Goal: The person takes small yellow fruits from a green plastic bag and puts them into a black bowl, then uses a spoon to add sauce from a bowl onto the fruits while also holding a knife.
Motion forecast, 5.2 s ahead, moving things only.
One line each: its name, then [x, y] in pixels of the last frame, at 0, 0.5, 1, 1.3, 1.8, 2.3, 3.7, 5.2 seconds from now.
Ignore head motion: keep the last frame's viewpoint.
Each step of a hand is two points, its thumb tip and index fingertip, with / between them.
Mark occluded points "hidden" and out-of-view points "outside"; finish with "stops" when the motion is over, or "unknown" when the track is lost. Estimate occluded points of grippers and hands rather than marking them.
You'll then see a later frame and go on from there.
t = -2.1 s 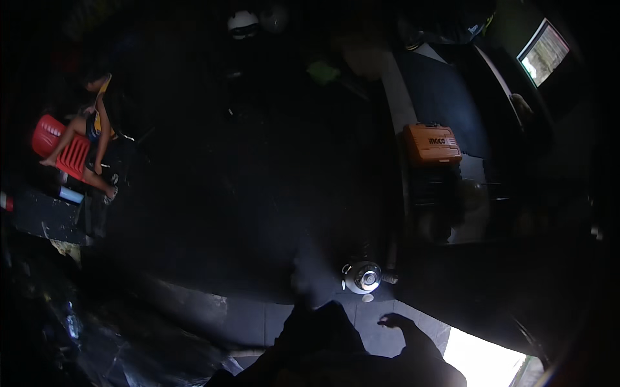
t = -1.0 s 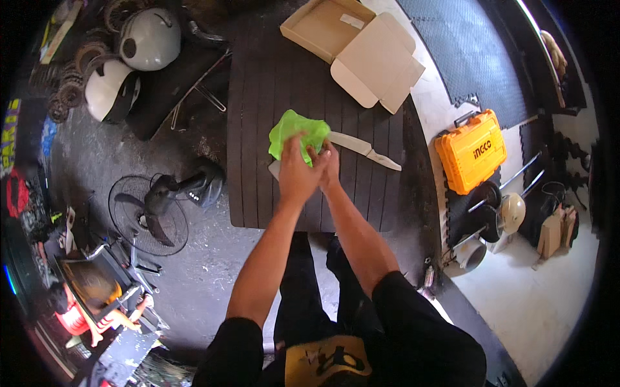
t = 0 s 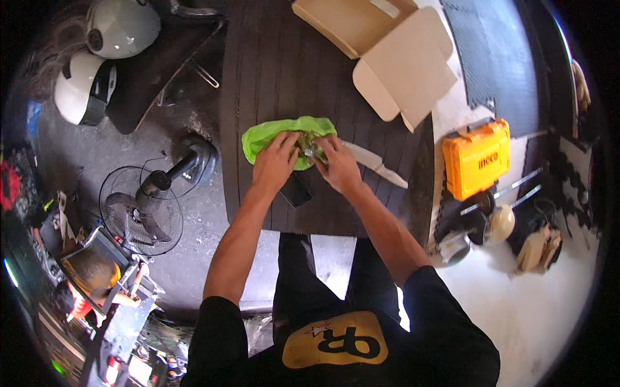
handful of small yellow-green citrus fruits: hidden [315, 132] [315, 132] [315, 131] [317, 133] [321, 134] [291, 130] [294, 215]
left hand: [299, 151]/[300, 135] [308, 149]/[302, 121] [307, 140]/[300, 120] [305, 142]/[304, 126] [299, 133]/[297, 129] [307, 147]/[301, 133] [279, 126]/[288, 132] [298, 208]/[307, 223]
right hand: [321, 157]/[323, 140] [318, 143]/[322, 123] [313, 147]/[310, 130] [314, 148]/[310, 137] [318, 151]/[318, 142] [321, 147]/[322, 144] [299, 138]/[301, 132] [311, 156]/[307, 146]

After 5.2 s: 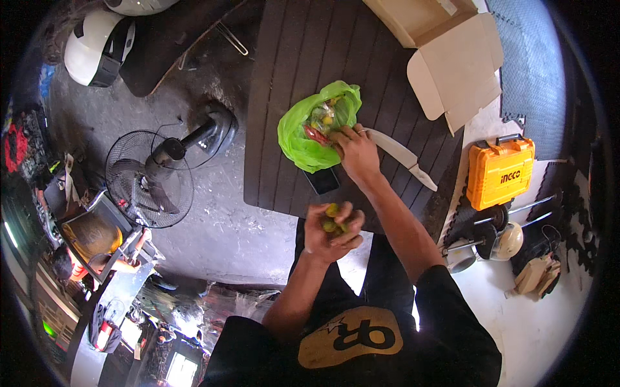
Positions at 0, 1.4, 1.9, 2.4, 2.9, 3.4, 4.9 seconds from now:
green plastic bag: [316, 126] [322, 129] [328, 125] [323, 132] [325, 139] [352, 168] [344, 167]
kitchen knife with a pale handle: [405, 157] [422, 128] [362, 77] [328, 102] [324, 69] [350, 53] [337, 96]
handful of small yellow-green citrus fruits: [332, 220] [330, 211] hidden hidden hidden [365, 225] hidden
left hand: [326, 203]/[334, 221] [313, 193]/[326, 200] [342, 157]/[332, 157] [341, 172]/[321, 166] [361, 173]/[359, 167] [355, 210]/[358, 206] [357, 151]/[342, 153]
right hand: [340, 144]/[337, 133] [425, 162]/[436, 162] [370, 121]/[386, 108] [345, 140]/[350, 130] [342, 105]/[350, 95] [386, 107]/[398, 111] [383, 144]/[398, 150]

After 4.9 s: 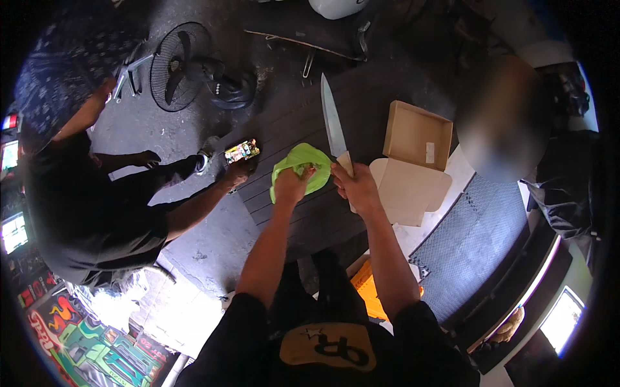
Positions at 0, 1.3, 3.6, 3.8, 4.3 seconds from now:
green plastic bag: [302, 164] [177, 339] [94, 277] [94, 271] [79, 256]
kitchen knife with a pale handle: [335, 131] [169, 330] [91, 275] [88, 267] [72, 253]
left hand: [310, 170]/[299, 166] [214, 344]/[218, 343] [96, 316]/[97, 315] [103, 309]/[104, 310] [69, 269]/[71, 271]
right hand: [336, 164]/[339, 175] [172, 331]/[174, 328] [95, 280]/[97, 279] [93, 273]/[94, 272] [74, 256]/[75, 256]

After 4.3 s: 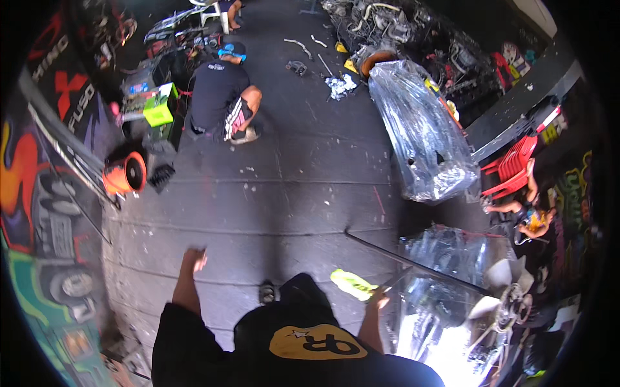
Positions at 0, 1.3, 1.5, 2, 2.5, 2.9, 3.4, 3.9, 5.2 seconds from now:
green plastic bag: [353, 284] [338, 46] [330, 42] [306, 20] [302, 8] outside outside outside outside
kitchen knife with a pale handle: [394, 280] [340, 25] [333, 27] [307, 8] outside outside outside hidden outside
handful of small yellow-green citrus fruits: hidden [291, 15] [280, 9] outside outside outside outside outside outside
left hand: [217, 236]/[217, 248] [293, 13]/[294, 17] [283, 7]/[284, 9] outside outside outside/[265, 0] outside outside outside
right hand: [386, 286]/[382, 288] [336, 30]/[335, 32] [328, 32]/[329, 32] [308, 10]/[308, 11] [305, 1]/[305, 2] outside outside outside outside

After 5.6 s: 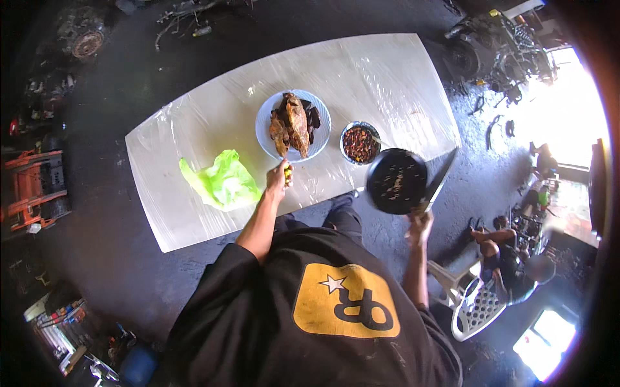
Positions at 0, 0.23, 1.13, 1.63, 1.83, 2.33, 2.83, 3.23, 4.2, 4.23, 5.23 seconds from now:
kitchen knife with a pale handle: [440, 182] [381, 203] [322, 203] [307, 202] [304, 202] [295, 210] [296, 212] [297, 210] [293, 197] [294, 199] [293, 207]
shallow black bowl: [397, 181] [336, 203] [290, 189] stops
handful of small yellow-green citrus fruits: [288, 174] [274, 171] [288, 182] [287, 187] [289, 188] [287, 189] [285, 189] [287, 187] [286, 185] [286, 185] [278, 187]
left hand: [287, 159]/[291, 168] [274, 158]/[277, 166] [290, 191]/[293, 185] [287, 188]/[287, 179] [286, 187]/[288, 179] [283, 190]/[283, 184] [280, 191]/[280, 185] [283, 190]/[283, 183] [281, 190]/[280, 186] [281, 190]/[280, 186] [266, 186]/[267, 178]
right hand: [416, 209]/[417, 203] [354, 229]/[357, 224] [314, 227]/[318, 226] [305, 228]/[311, 227] [307, 233]/[312, 227] [303, 245]/[308, 233] [304, 247]/[308, 226] [306, 242]/[306, 222] [302, 233]/[302, 210] [303, 234]/[302, 211] [303, 241]/[304, 218]

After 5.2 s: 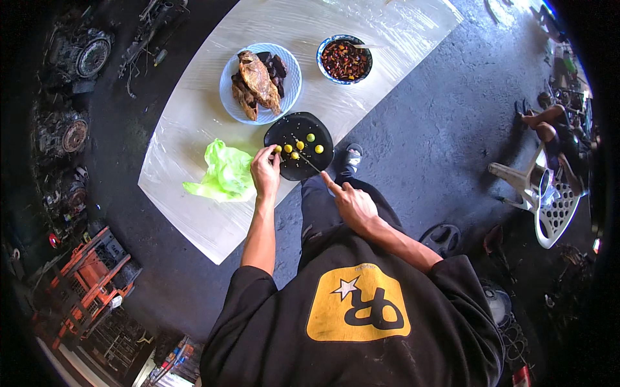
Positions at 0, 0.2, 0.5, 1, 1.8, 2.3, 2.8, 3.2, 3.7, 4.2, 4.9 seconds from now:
kitchen knife with a pale handle: [310, 163] [308, 163] [319, 156] [315, 160] [314, 163] [304, 155] [308, 155] [316, 161] [322, 165] [323, 171] [319, 168]
left hand: [277, 154]/[274, 146] [277, 155]/[274, 147] [286, 149]/[282, 143] [288, 150]/[284, 142] [292, 149]/[291, 146] [293, 149]/[290, 146] [288, 146]/[285, 144] [296, 158]/[290, 152] [292, 154]/[287, 148] stops
right hand: [339, 195]/[327, 169] [336, 194]/[321, 169] [344, 190]/[330, 164] [342, 190]/[330, 166] [344, 197]/[331, 172] [333, 190]/[319, 164] [340, 189]/[327, 164] [343, 189]/[329, 167] [350, 194]/[340, 172] [351, 198]/[341, 177] [346, 195]/[337, 175]

